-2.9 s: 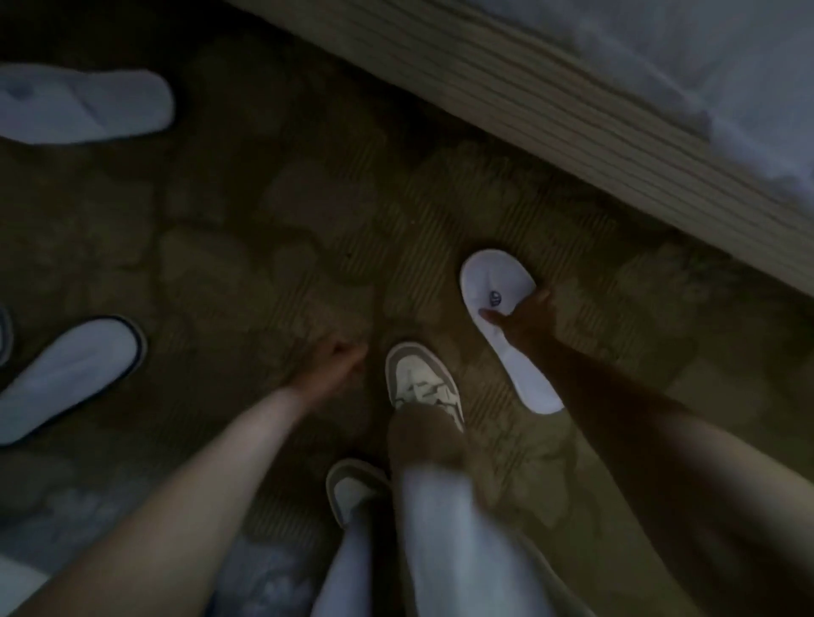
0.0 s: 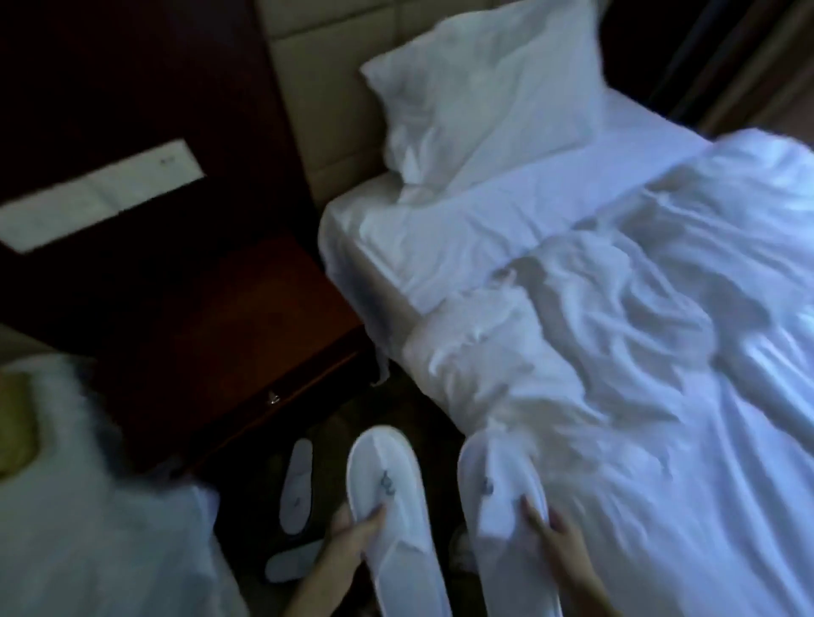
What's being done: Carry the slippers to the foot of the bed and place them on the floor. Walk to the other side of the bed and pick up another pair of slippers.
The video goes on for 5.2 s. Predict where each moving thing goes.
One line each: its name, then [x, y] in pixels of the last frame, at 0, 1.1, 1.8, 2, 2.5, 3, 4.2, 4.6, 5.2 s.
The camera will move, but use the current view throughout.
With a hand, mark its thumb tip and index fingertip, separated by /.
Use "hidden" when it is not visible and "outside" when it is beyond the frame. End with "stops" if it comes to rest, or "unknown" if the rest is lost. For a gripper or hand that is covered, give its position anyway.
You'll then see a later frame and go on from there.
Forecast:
all-white slipper with logo: [506, 534] hidden hidden hidden hidden hidden outside outside outside
all-white slipper with logo: [397, 528] hidden hidden hidden hidden hidden outside outside outside

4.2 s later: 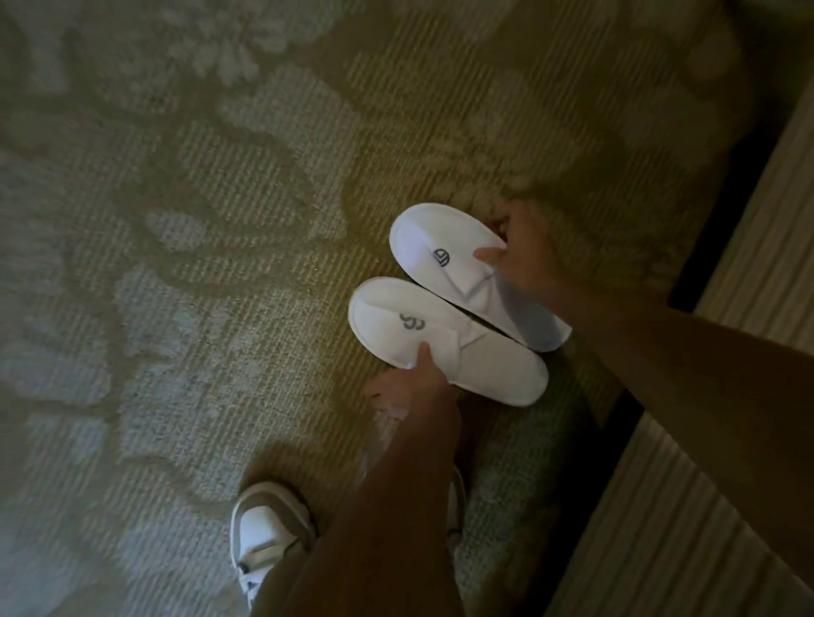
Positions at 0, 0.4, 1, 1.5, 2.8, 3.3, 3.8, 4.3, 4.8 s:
left hand: [423, 338]/[370, 388] [294, 439]/[324, 458] unknown
right hand: [476, 259]/[495, 232] [443, 322]/[472, 289] unknown

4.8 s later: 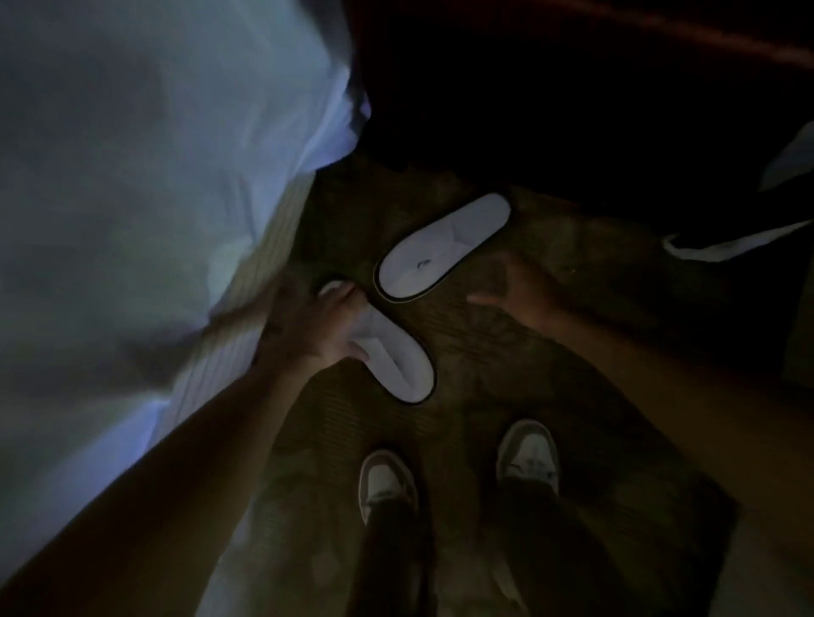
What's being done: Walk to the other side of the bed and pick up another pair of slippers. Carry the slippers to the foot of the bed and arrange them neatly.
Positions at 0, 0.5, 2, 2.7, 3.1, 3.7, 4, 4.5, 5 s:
dark-trimmed white slipper: [380, 343] [371, 346] [338, 370] [363, 390] hidden hidden hidden hidden hidden
dark-trimmed white slipper with logo: [441, 247] [441, 247] [445, 252] [532, 316] hidden hidden hidden hidden hidden
left hand: [370, 357]/[365, 301] [366, 360]/[352, 296] [325, 385]/[319, 380] [362, 392]/[348, 386] unknown
right hand: [464, 300]/[488, 264] [479, 283]/[496, 258] [436, 276]/[430, 216] [500, 278]/[547, 239] unknown

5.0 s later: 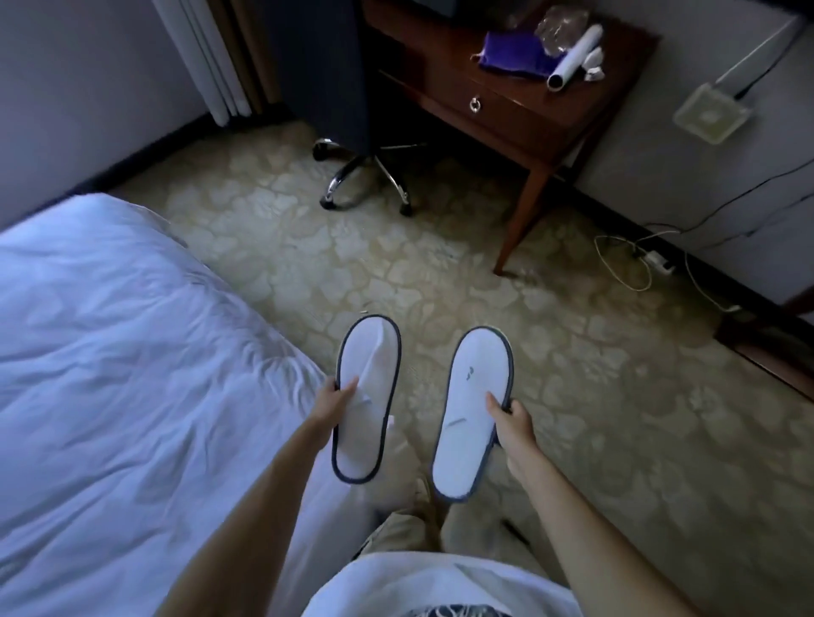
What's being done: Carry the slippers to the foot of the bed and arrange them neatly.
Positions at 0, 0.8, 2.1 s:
dark-trimmed white slipper: [365, 398] [316, 248] [317, 312]
dark-trimmed white slipper with logo: [472, 412] [360, 279] [335, 323]
left hand: [358, 379]/[360, 387] [313, 238]/[306, 242] [310, 304]/[306, 303]
right hand: [486, 396]/[486, 406] [366, 273]/[370, 281] [336, 321]/[340, 330]

